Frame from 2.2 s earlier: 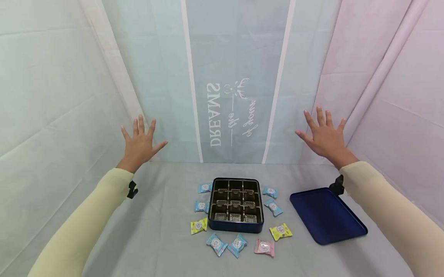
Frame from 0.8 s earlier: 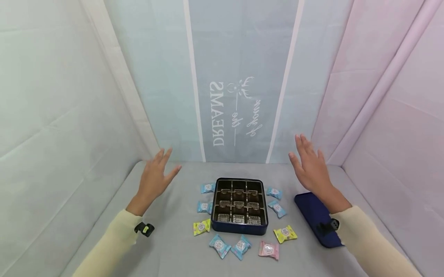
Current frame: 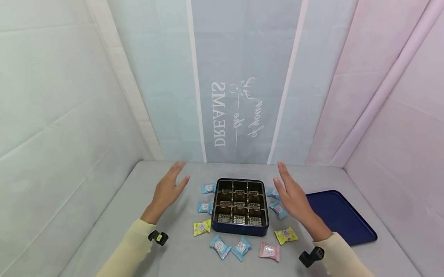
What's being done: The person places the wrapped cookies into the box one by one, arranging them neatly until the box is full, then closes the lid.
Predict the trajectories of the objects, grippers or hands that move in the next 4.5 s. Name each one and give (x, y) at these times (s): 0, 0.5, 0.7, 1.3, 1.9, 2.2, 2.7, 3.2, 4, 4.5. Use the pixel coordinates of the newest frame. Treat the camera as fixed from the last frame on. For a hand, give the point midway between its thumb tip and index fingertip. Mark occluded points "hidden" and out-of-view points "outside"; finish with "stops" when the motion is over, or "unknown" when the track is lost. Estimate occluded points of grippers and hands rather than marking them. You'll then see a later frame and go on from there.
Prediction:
left hand: (189, 171) (197, 176) (199, 178) (203, 183) (211, 186) (212, 189) (211, 190) (210, 190) (208, 186) (210, 184)

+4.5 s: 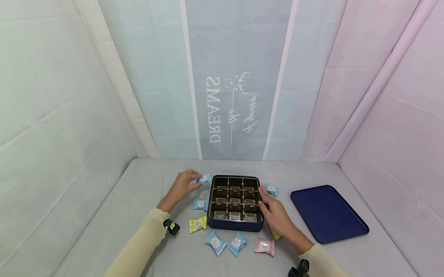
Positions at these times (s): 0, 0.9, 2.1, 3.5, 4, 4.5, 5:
blue wrapped cookie: (204, 178) (211, 179) (217, 182) (219, 182) stops
left hand: (205, 182) (213, 182) (219, 185) (221, 184) stops

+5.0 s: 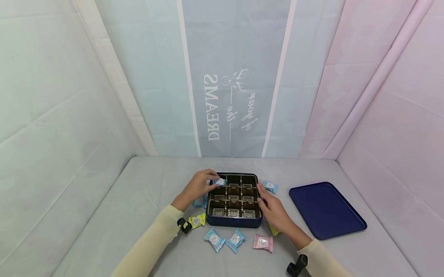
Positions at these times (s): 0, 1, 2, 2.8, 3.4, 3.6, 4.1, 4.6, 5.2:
left hand: (222, 183) (223, 185) (212, 182) (203, 190) (202, 197) (202, 199) stops

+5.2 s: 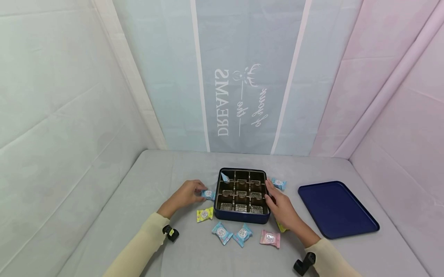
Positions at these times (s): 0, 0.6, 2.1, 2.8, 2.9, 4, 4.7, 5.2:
blue wrapped cookie: (208, 195) (207, 189) (213, 182) (219, 183) (219, 184) (224, 187) stops
left hand: (209, 197) (207, 192) (214, 185) (219, 186) (220, 186) (225, 189) stops

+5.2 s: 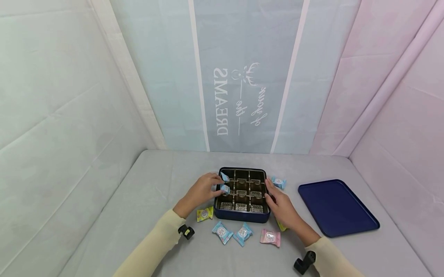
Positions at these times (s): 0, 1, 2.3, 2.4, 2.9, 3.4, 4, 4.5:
left hand: (228, 190) (229, 190) (220, 190) (219, 190) (217, 195) (213, 200) (212, 207) (211, 213)

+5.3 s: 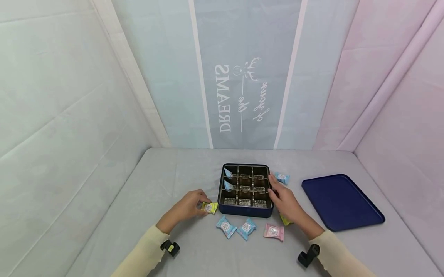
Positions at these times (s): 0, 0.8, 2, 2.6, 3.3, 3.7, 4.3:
yellow wrapped cookie: (210, 208) (209, 205) (214, 195) (223, 197) (227, 198) stops
left hand: (212, 212) (211, 209) (217, 198) (226, 200) (231, 202) stops

